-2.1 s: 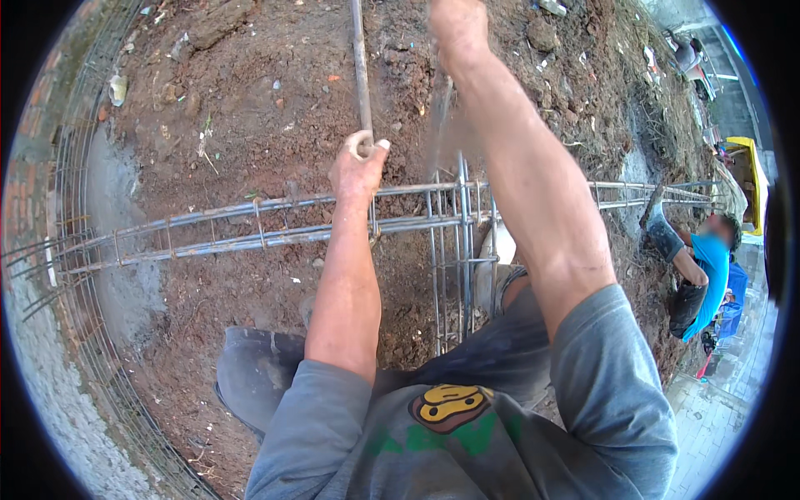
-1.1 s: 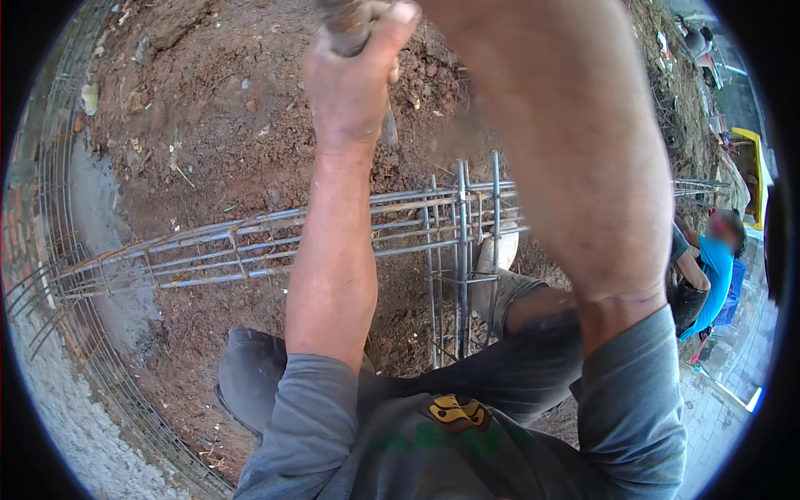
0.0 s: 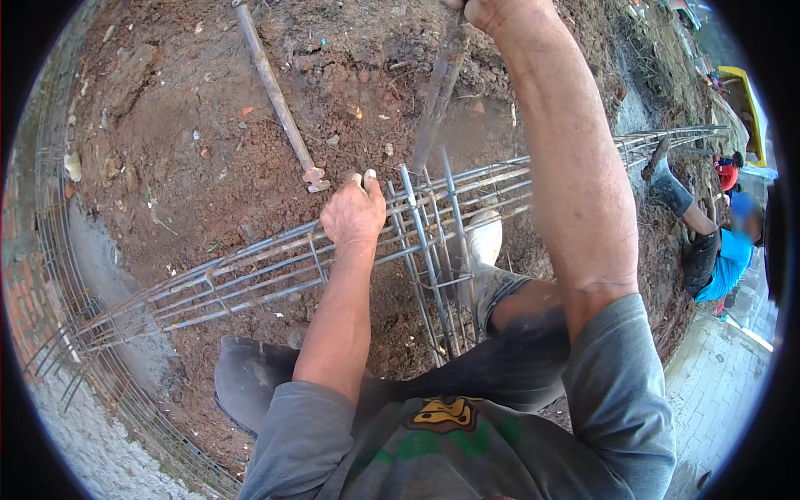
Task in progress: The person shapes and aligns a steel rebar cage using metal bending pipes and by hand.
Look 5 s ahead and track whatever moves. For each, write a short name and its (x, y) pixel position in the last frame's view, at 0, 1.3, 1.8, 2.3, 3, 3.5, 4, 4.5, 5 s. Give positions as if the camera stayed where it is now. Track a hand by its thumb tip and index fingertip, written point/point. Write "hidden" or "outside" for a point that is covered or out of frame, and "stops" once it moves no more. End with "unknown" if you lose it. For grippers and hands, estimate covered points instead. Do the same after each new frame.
shiny steel bending pipe: (444, 75) (429, 91) (477, 177) (507, 211) (463, 149) (519, 67) (489, 91) (469, 108) (555, 148)
left hand: (371, 177)/(356, 186) (370, 174)/(357, 184) (367, 171)/(353, 182) (360, 164)/(346, 174) (370, 174)/(358, 187) (372, 175)/(361, 184) (393, 127)/(367, 111) (534, 150)/(483, 137) (397, 118)/(389, 139)
right hand: outside outside/(392, 26) (428, 107)/(450, 162) (474, 143)/(468, 169) (451, 60)/(467, 133) unknown

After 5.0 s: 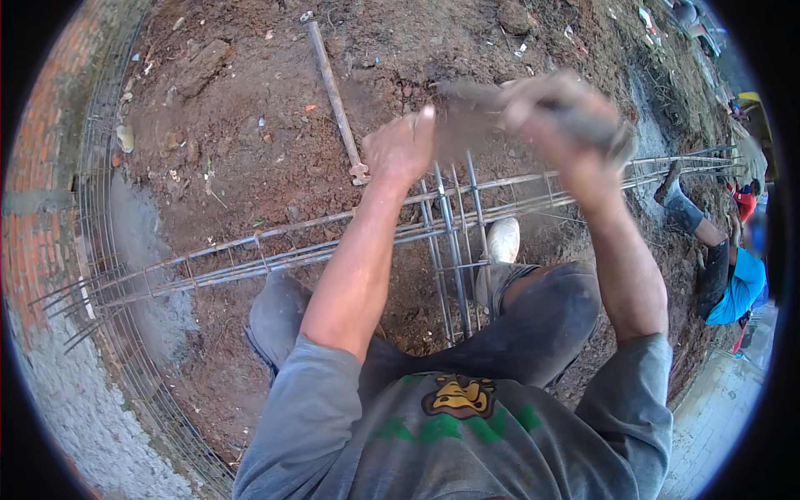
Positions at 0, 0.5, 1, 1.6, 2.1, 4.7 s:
shiny steel bending pipe: (519, 106) (552, 130) (546, 135) (568, 128) (449, 66) (430, 14)
long steel rebar cage: (410, 217) (419, 218) (421, 218) (406, 251) (421, 244) (437, 235)
left hand: (432, 119)/(425, 139) (409, 188)/(395, 207) (402, 202)/(392, 204) (411, 277)/(422, 278) (422, 246)/(421, 256) (449, 231)/(443, 232)
right hand: (520, 113)/(517, 109) (574, 99)/(569, 114) (577, 94)/(574, 111) (599, 40)/(589, 54) outside outside

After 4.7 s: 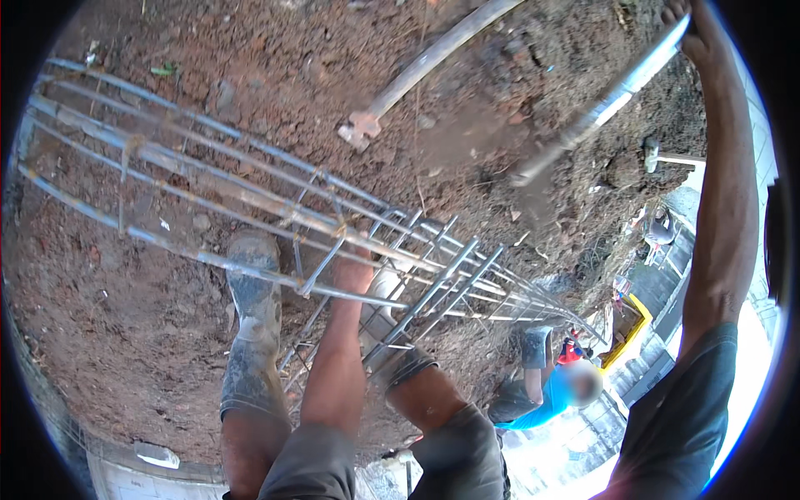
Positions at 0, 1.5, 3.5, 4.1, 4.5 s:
rusty rebar bending pipe with notched head: (431, 59) (443, 132) (442, 121) (507, 136) (454, 118)
long steel rebar cage: (356, 237) (355, 254) (343, 235) stops
left hand: (371, 243)/(359, 230) (364, 241)/(354, 249) (293, 271)/(286, 263) (326, 143)/(301, 121) (274, 271)/(263, 267)

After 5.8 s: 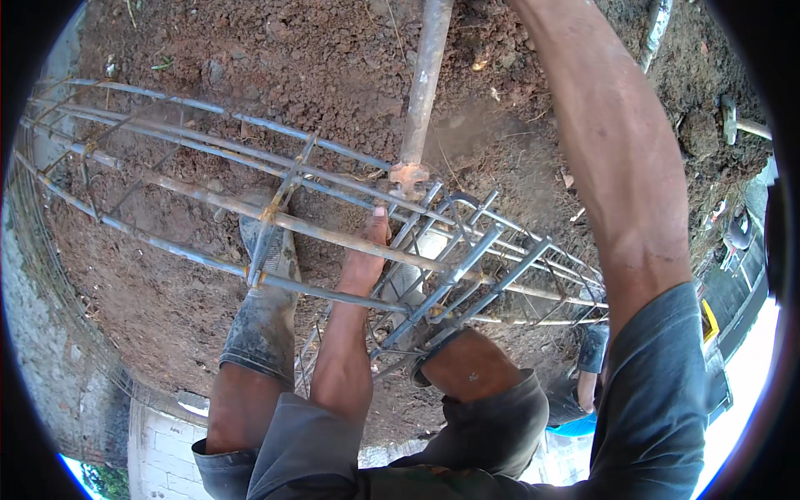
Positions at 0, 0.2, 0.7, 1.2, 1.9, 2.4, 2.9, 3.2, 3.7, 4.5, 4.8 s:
rusty rebar bending pipe with notched head: (428, 69) (440, 78) (420, 91) (434, 84) (424, 68) (400, 37) (418, 41) (420, 48) (423, 30) (441, 28) (448, 40)
long steel rebar cage: (375, 237) (375, 243) (384, 253) (386, 242) (368, 207) (378, 218) (378, 218) (378, 218) (366, 229) (355, 247) (357, 243)
left hand: (381, 210)/(381, 239) (382, 218)/(383, 232) (385, 225)/(383, 245) (381, 207)/(380, 241) (378, 210)/(370, 212) (330, 105)/(326, 105) outside outside (369, 113)/(341, 133) (377, 110)/(355, 133) (384, 109)/(354, 118)

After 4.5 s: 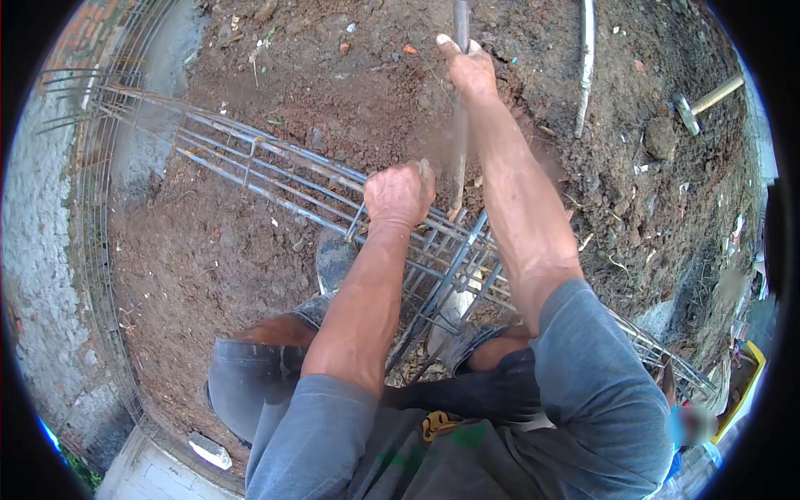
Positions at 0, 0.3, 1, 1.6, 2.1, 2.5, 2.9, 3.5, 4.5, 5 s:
rusty rebar bending pipe with notched head: (460, 115) (459, 116) (705, 281) (601, 211) (575, 217) (583, 232) (614, 245) (675, 322) (616, 378) (645, 337)
long steel rebar cage: (412, 237) (414, 238) (437, 248) (431, 232) (411, 226) (423, 231) (429, 236) (435, 235) (435, 238) (438, 243)
left hand: (426, 166)/(412, 184) (430, 166)/(411, 175) (418, 149)/(411, 157) (456, 182)/(438, 184) (448, 194)/(433, 191) (436, 188)/(412, 185) (439, 188)/(414, 190) (446, 186)/(419, 184) (451, 186)/(430, 187) (466, 198)/(446, 194)

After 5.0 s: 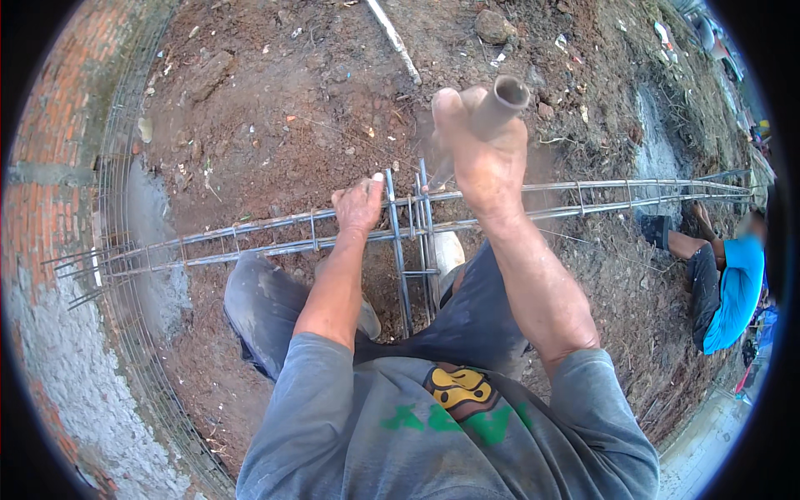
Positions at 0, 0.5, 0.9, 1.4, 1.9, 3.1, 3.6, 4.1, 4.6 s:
rusty rebar bending pipe with notched head: (469, 137) (481, 131) (480, 120) (446, 127) (424, 118) (429, 93) (406, 85) (413, 99) (414, 102)
shiny steel bending pipe: (391, 31) (391, 31) (391, 31) (391, 31) (391, 31) (391, 31) outside (446, 71) (573, 123)
left hand: (383, 182)/(376, 190) (399, 198)/(379, 200) (408, 202)/(379, 196) (419, 198)/(384, 205) (419, 201)/(383, 209) (427, 123)/(382, 93) outside/(384, 4) outside outside/(378, 0)
right hand: (440, 99)/(446, 128) (430, 90)/(433, 110) (459, 17)/(457, 46) outside/(441, 28) outside outside/(399, 18) (386, 33)/(401, 30) (402, 25)/(409, 32) (613, 67)/(590, 79)

